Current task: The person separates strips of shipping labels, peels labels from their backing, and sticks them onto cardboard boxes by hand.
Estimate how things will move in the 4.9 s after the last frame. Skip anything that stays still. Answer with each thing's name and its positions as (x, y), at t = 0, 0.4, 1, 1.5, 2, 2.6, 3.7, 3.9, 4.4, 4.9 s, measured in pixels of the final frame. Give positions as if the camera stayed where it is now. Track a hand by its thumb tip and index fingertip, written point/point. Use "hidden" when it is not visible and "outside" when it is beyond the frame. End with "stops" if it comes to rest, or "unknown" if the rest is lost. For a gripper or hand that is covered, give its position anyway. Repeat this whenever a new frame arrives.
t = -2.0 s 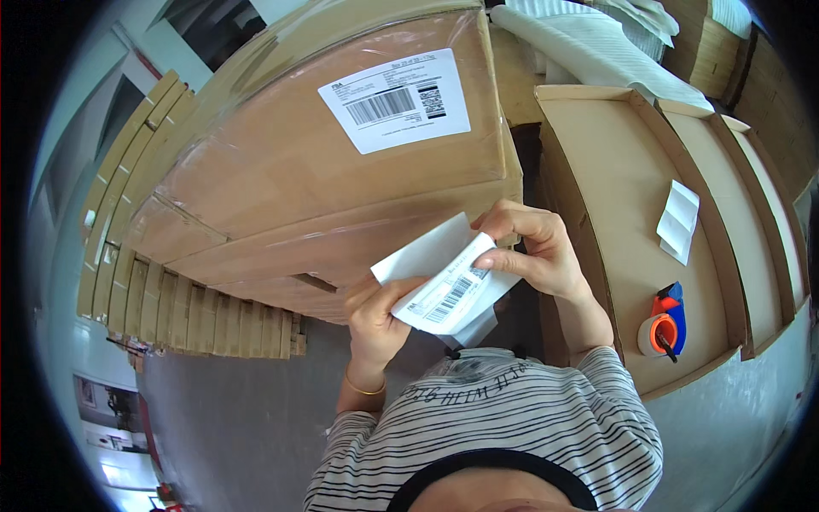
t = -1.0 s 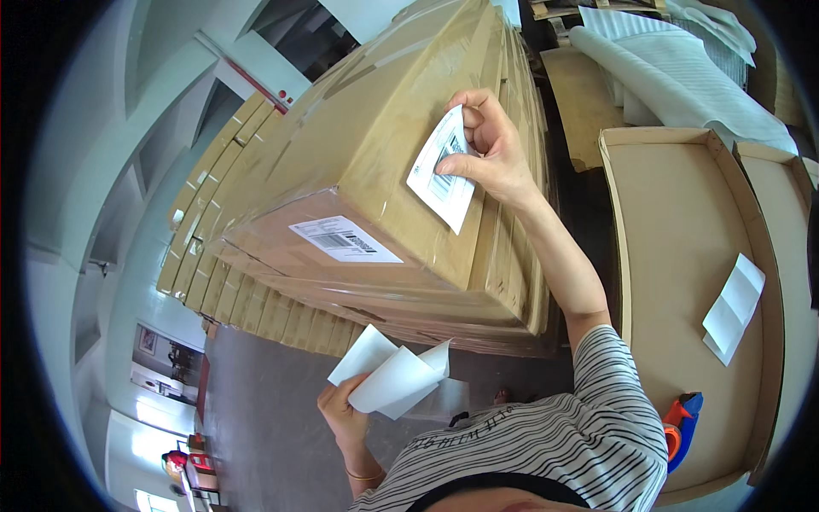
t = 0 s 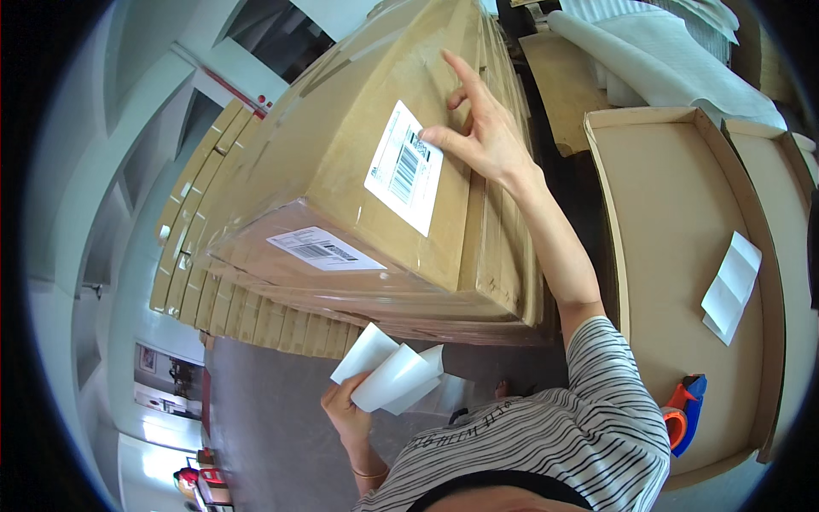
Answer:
strip of large shipping labels: (390, 374) (395, 379) (402, 385) (430, 404) (435, 415) (441, 416) (456, 411) (446, 420) (357, 450) (361, 468)
strip of small barcode labels: (731, 287) (731, 287) (731, 287) (731, 287) (724, 285) (734, 282) (702, 305) (630, 412) (351, 309) (275, 419)
large shipping label with QR code: (404, 168) (388, 171) stops
small barcode label: hidden hidden hidden hidden hidden (752, 236) (685, 286) (634, 318) (249, 364) (252, 437)
left hand: (370, 384)/(366, 376) (375, 391)/(373, 382) (385, 369)/(383, 360) (409, 380)/(408, 370) (410, 409)/(409, 398) (417, 409)/(418, 397) (416, 391)/(433, 381) (419, 389)/(424, 387) (359, 398)/(359, 392) (329, 444)/(316, 439)
right hand: (422, 148)/(448, 80) (412, 215)/(390, 118) (628, 144)/(642, 132) (729, 302)/(734, 306) (696, 319)/(702, 294) (772, 231)/(764, 225) (707, 278)/(705, 257) (649, 332)/(644, 297) (220, 360)/(220, 319) (246, 431)/(204, 374)

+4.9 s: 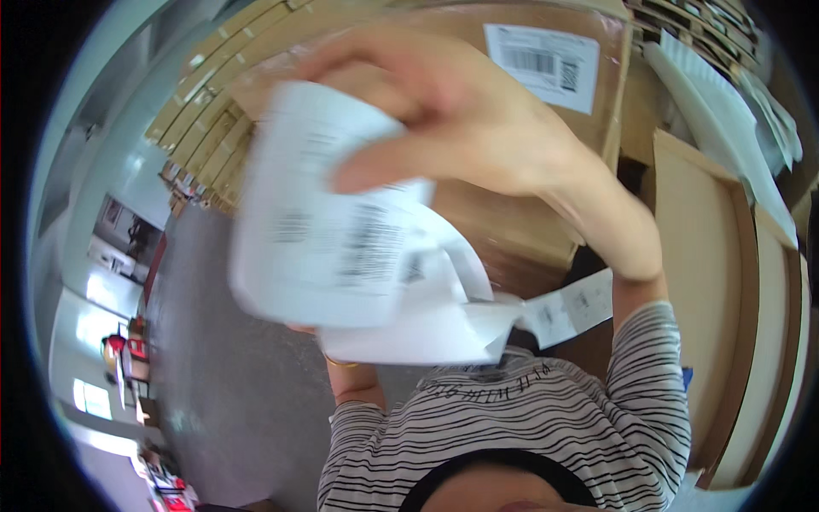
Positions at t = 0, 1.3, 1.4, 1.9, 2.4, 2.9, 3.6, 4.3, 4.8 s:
strip of large shipping labels: (422, 326) (481, 298) (470, 302) (505, 296) (479, 317) (437, 301) (466, 298) (452, 301) (441, 301)
strip of small barcode labels: (335, 218) (560, 198) (567, 200) (561, 217) (586, 263) (531, 273) (506, 286) stops
small barcode label: (326, 211) (543, 208) (551, 211) (534, 228) (570, 269) (668, 108) (584, 27) stops
left hand: (381, 285)/(376, 269) (461, 254)/(462, 243) (452, 250)/(456, 240) (498, 260)/(492, 232) (504, 265)/(499, 244) (420, 282)/(412, 273) (445, 278)/(427, 271) (426, 276)/(414, 271) (421, 286)/(402, 272)
right hand: (341, 184)/(297, 86) (569, 169)/(562, 150) (573, 169)/(566, 148) (561, 185)/(562, 178) (586, 219)/(586, 207) (667, 80)/(668, 63) (587, 25)/(603, 3) stops

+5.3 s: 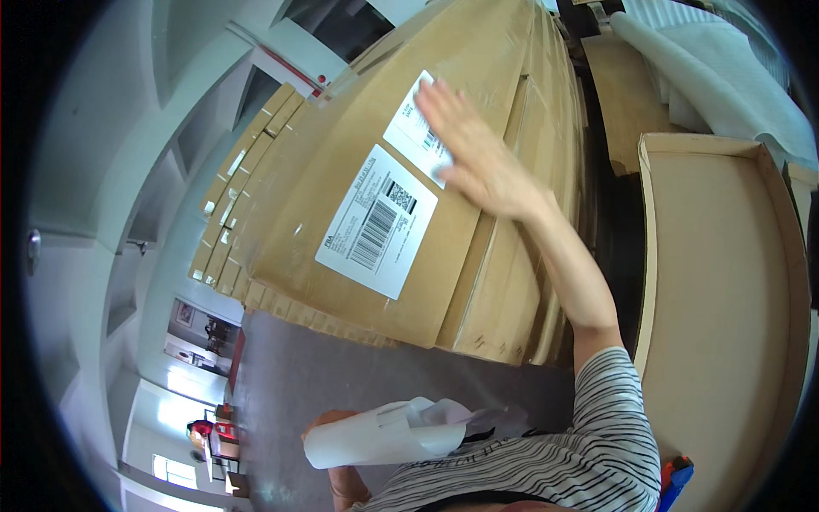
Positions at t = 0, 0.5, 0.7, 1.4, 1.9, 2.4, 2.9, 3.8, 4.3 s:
strip of large shipping labels: (377, 436) (383, 433) (379, 435) (366, 449) (337, 435) (311, 441) (293, 398) (267, 329) (264, 302)
strip of small barcode labels: (458, 416) (471, 413) (474, 411) hidden hidden (263, 424) (248, 376) (259, 307) (271, 289)
left hand: (353, 428)/(351, 416) (356, 426)/(354, 416) (360, 425)/(358, 417) (345, 432)/(350, 424) (311, 434)/(325, 422) (282, 435)/(296, 425) (270, 388)/(281, 378) (254, 312)/(260, 307) (264, 286)/(268, 286)
right hand: (438, 169)/(424, 96) (410, 378)/(338, 277) (416, 176)/(409, 95) (428, 463)/(384, 369) (330, 446)/(308, 404) (269, 415)/(269, 412) (252, 365)/(252, 366) (262, 301)/(263, 299) (270, 285)/(271, 283)

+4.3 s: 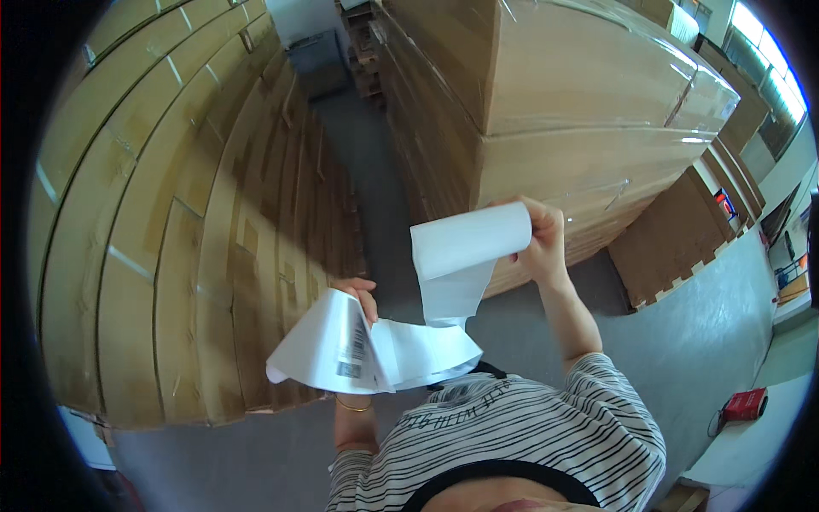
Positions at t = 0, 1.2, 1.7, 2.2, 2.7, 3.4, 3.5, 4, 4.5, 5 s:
strip of large shipping labels: (365, 352) (355, 178) (296, 193) (383, 184) (389, 192) (398, 146) (389, 140) (385, 150) (380, 147) (382, 183)
strip of small barcode labels: (465, 250) (398, 151) (394, 159) (383, 153) (376, 137) (412, 117) (412, 115) (411, 131) (400, 128) (384, 132)
large shipping label with QR code: hidden hidden hidden (386, 179) (395, 192) (401, 148) (392, 141) (386, 151) (380, 147) (385, 185)
left hand: (329, 302)/(359, 287) (359, 152)/(367, 145) (325, 179)/(333, 165) (364, 162)/(365, 152) (362, 152)/(365, 143) (382, 139)/(392, 119) (375, 140)/(398, 119) (399, 134)/(402, 126) (387, 136)/(399, 130) (361, 142)/(377, 125)
right hand: (499, 217)/(486, 216) (402, 180)/(401, 177) (425, 147)/(417, 135) (413, 158)/(429, 148) (433, 183)/(447, 175) (424, 150)/(434, 142) (417, 148)/(426, 136) (399, 148)/(426, 126) (392, 156)/(409, 139) (395, 198)/(408, 177)

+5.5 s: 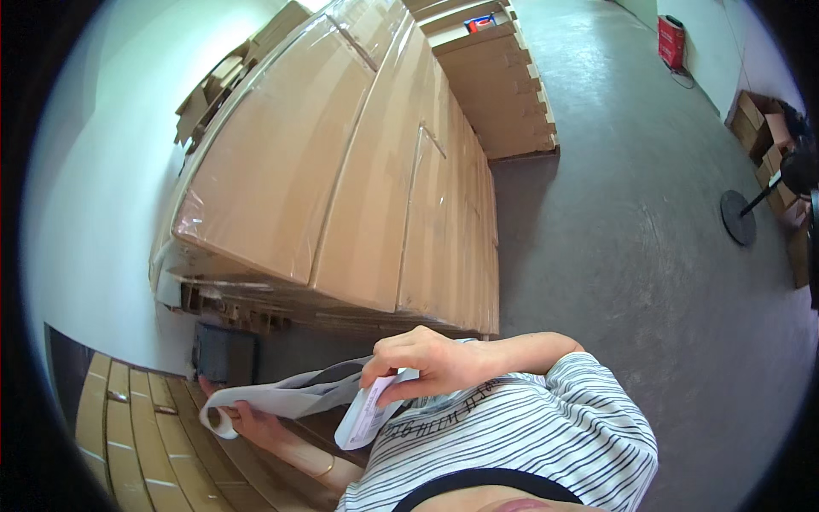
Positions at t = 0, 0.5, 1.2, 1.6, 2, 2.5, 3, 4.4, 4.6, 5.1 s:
strip of large shipping labels: (367, 410) (368, 413) (347, 382) (338, 381) (323, 392) (335, 389) (343, 374) (287, 331) (293, 333) (285, 373)
strip of small barcode labels: (275, 401) (297, 420) (343, 442) (322, 426) (300, 426) (302, 418) (302, 398) (262, 345) (268, 350) (260, 396)
large shipping label with QR code: (367, 410) (364, 412) (335, 382) (320, 385) (312, 391) (335, 390) (368, 417) (211, 258) stops
left hand: (235, 402)/(210, 389) (222, 420)/(240, 418) (341, 386)/(327, 358) (327, 383)/(331, 369) (322, 389)/(326, 379) (334, 392)/(329, 378) (293, 353)/(293, 344) (259, 291)/(256, 287) (268, 295)/(265, 290) (267, 344)/(265, 339)
right hand: (386, 404)/(369, 384) (394, 403)/(376, 385) (367, 381)/(349, 359) (352, 381)/(350, 360) (343, 409)/(340, 397) (363, 405)/(357, 395) (413, 368)/(428, 347) (236, 256)/(203, 221) (228, 276)/(194, 234) (213, 332)/(221, 275)

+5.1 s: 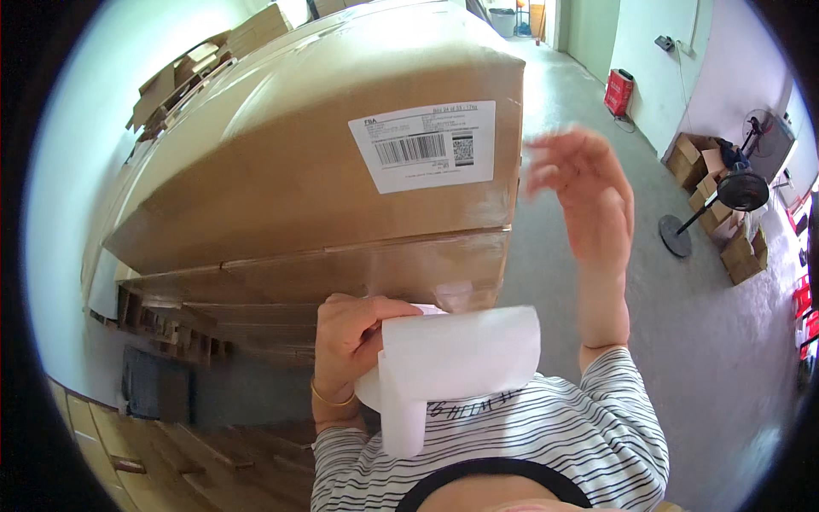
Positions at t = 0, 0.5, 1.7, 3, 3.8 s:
strip of large shipping labels: (461, 352) (529, 345) (531, 275) (530, 323) (505, 341)
strip of small barcode labels: (401, 410) (475, 400) (536, 368) (540, 393) (481, 415)
large shipping label with QR code: hidden hidden (583, 154) (475, 113) (490, 103)
left hand: (409, 322)/(417, 311) (468, 333)/(482, 310) (482, 319)/(492, 292) (483, 342)/(492, 308) (448, 352)/(466, 318)
right hand: (583, 213)/(531, 158) (577, 322)/(578, 291) (596, 113)/(595, 102) (495, 140)/(461, 56) (406, 194)/(349, 140)

